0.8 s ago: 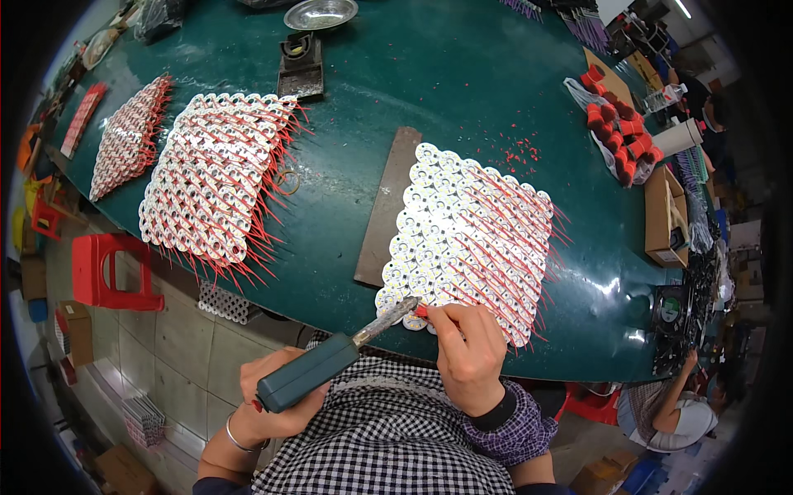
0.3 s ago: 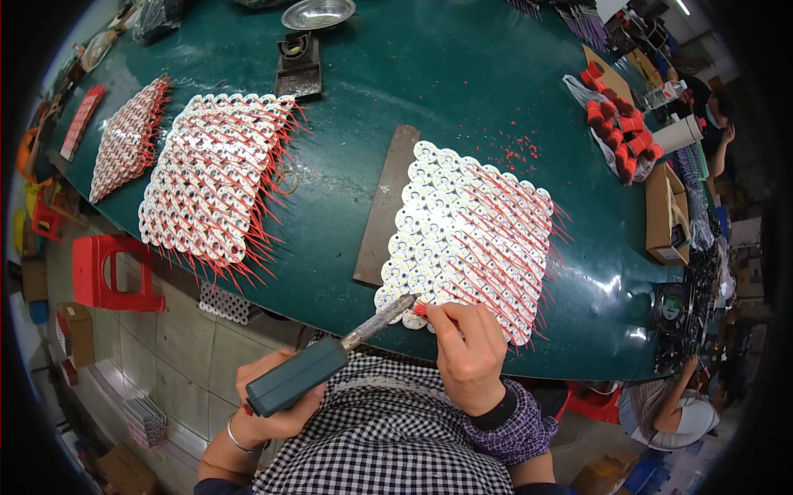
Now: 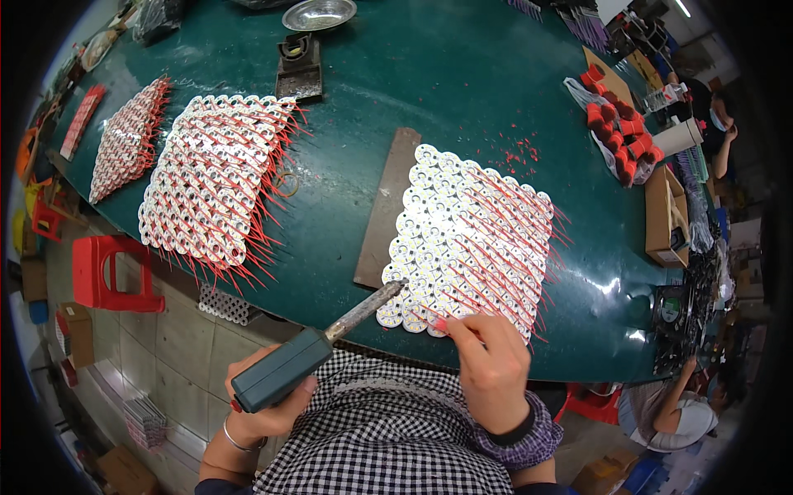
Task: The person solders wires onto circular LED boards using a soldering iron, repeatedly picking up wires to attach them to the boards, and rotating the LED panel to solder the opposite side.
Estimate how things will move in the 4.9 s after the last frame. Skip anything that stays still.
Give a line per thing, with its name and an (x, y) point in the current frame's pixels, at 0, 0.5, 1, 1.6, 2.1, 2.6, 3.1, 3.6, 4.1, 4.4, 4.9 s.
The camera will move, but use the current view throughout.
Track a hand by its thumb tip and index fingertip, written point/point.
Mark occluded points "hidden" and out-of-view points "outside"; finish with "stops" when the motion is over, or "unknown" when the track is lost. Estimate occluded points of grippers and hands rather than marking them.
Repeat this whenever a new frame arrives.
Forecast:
dark green soldering iron: (306, 353) (313, 348) (327, 348) (313, 345) (331, 341) (323, 340) (321, 327) (334, 324) (322, 327) (331, 320) (344, 315)
bunch of short red wires: (442, 325) (419, 296) (419, 296) (420, 295) (430, 290) (429, 290) (427, 272) (425, 272) (427, 271) (438, 265) (436, 265)
left hand: (310, 385)/(303, 361) (312, 374)/(304, 350) (319, 375)/(313, 356) (313, 373)/(304, 350) (324, 367)/(318, 343) (322, 368)/(319, 352) (320, 353)/(316, 330) (325, 352)/(321, 335) (321, 352)/(314, 337) (325, 348)/(322, 328) (333, 344)/(329, 326)
right hand: (462, 346)/(455, 321) (440, 309)/(432, 292) (438, 310)/(430, 289) (438, 310)/(433, 289) (450, 307)/(443, 286) (450, 308)/(442, 288) (447, 290)/(442, 270) (446, 290)/(438, 268) (447, 288)/(441, 268) (456, 283)/(452, 263) (454, 284)/(450, 263)

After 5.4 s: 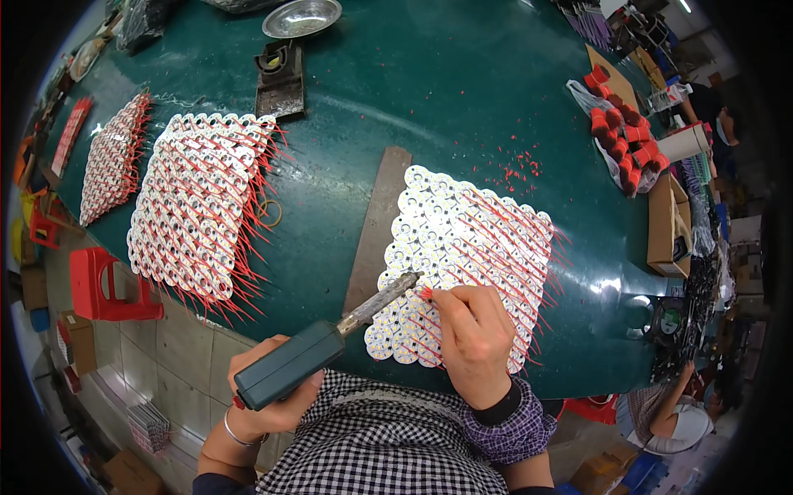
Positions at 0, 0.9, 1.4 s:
dark green soldering iron: (313, 348) (330, 330) (322, 333)
bunch of short red wires: (428, 293) (423, 275) (424, 276)
left hand: (317, 374)/(312, 361) (323, 358)/(319, 341) (320, 361)/(315, 350)
right hand: (445, 308)/(442, 292) (441, 291)/(436, 275) (440, 291)/(436, 273)

